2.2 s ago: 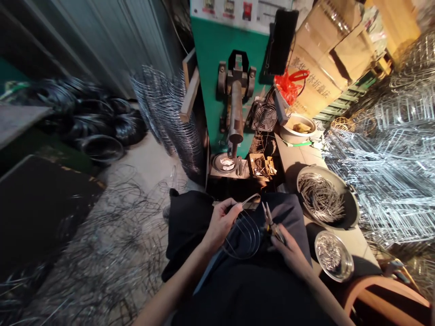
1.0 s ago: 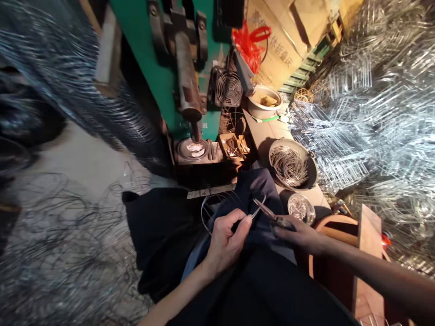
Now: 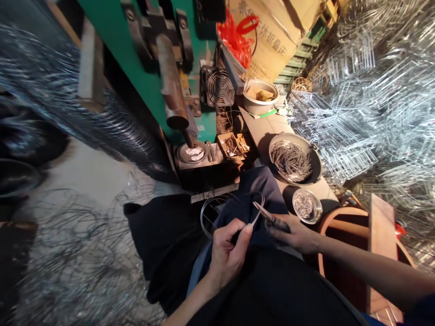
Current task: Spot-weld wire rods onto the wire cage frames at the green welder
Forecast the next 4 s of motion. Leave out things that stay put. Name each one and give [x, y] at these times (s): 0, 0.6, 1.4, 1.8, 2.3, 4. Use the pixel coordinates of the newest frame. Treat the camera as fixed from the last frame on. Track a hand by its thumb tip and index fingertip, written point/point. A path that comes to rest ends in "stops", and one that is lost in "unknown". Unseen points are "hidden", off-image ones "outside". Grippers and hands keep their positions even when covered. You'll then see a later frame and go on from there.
wire cage frame: [228, 213] [219, 211] [228, 209] [226, 212] [229, 212] [198, 216]
needle-nose pliers: [272, 219] [258, 216] [276, 218] [269, 215] [268, 214] hidden
left hand: [249, 227]/[245, 245] [241, 218]/[239, 236] [250, 221]/[248, 235] [247, 220]/[246, 235] [246, 221]/[245, 236] [192, 195]/[198, 204]
right hand: [268, 232]/[268, 235] [255, 228]/[248, 222] [278, 233]/[279, 235] [272, 229]/[271, 231] [266, 225]/[263, 227] [269, 176]/[274, 172]

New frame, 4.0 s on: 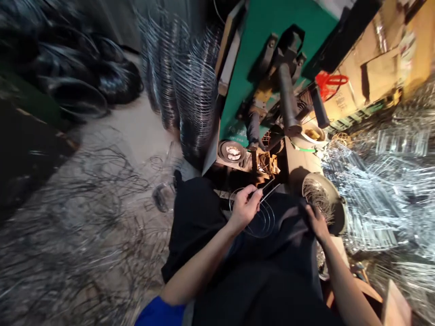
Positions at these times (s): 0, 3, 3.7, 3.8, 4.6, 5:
wire cage frame: [258, 212] [243, 212] [310, 252] [296, 257] [269, 248] [269, 244]
left hand: [262, 191]/[260, 201] [235, 188]/[232, 191] [296, 205]/[279, 199] [281, 204]/[271, 202] [253, 200]/[252, 193] [259, 188]/[257, 187]

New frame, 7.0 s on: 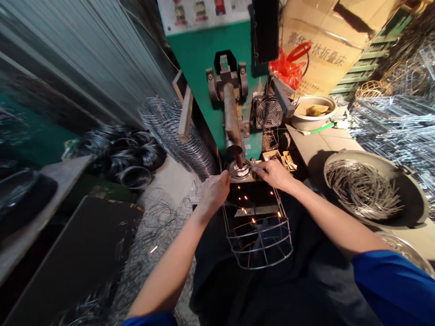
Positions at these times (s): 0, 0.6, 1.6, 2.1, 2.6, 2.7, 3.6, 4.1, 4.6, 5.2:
wire cage frame: [258, 228] [259, 238] [280, 237] [261, 225] [250, 218] [243, 214] [231, 205] [225, 196] [223, 186] [221, 181]
left hand: [228, 177]/[227, 181] [233, 184]/[232, 195] [252, 262]/[257, 255] [251, 246]/[242, 238] [250, 239]/[235, 235] [243, 235]/[227, 234] [236, 226]/[222, 224] [231, 218]/[218, 217] [231, 209]/[217, 208] [230, 203]/[217, 204]
right hand: [254, 169]/[254, 174] [264, 182]/[263, 190] [313, 229]/[305, 215] [364, 227]/[358, 218] [380, 263]/[381, 266] [377, 262]/[378, 266] [272, 193]/[265, 191] [250, 188]/[243, 186] [245, 179]/[240, 180] [243, 173]/[243, 174]

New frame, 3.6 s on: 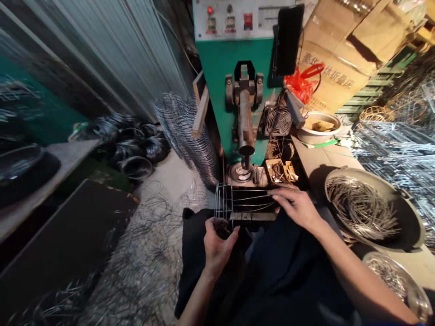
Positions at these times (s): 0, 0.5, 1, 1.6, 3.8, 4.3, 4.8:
wire cage frame: [235, 204] [229, 195] [228, 185] [227, 180] [242, 222] [239, 206] [232, 193]
left hand: [237, 226]/[223, 223] [232, 218]/[219, 215] [233, 209]/[219, 207] [233, 203]/[220, 202] [236, 233]/[238, 228] [228, 214]/[230, 212] [221, 199]/[223, 199]
right hand: [277, 197]/[270, 194] [255, 190]/[248, 187] [251, 181]/[246, 182] [250, 175]/[249, 176] [311, 208]/[307, 201] [266, 202]/[261, 202] [258, 188]/[253, 188]

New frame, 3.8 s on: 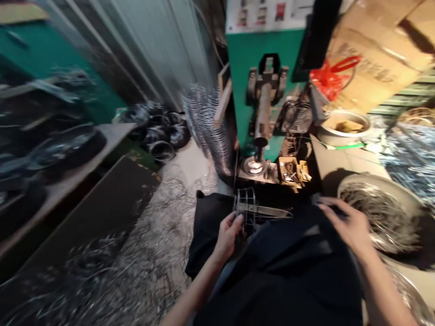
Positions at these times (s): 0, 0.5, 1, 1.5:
wire cage frame: [250, 208] [249, 194] [244, 182] [239, 176]
left hand: [244, 216]/[246, 213] [238, 199]/[240, 198] [233, 185]/[235, 185] [229, 177]/[231, 176]
right hand: [320, 205]/[317, 199] [275, 194]/[270, 194] [269, 180]/[264, 180] [264, 170]/[259, 170]

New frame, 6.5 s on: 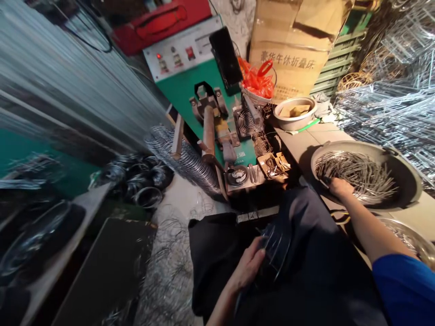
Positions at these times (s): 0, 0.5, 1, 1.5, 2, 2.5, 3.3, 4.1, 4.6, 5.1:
wire cage frame: hidden [269, 248] [229, 223] [220, 207] [223, 195] [222, 187] [224, 180] [221, 180] [219, 184] [217, 188]
thin curved wire rod: hidden hidden [324, 157] [240, 189] [232, 186] [231, 178] [231, 173] hidden hidden hidden

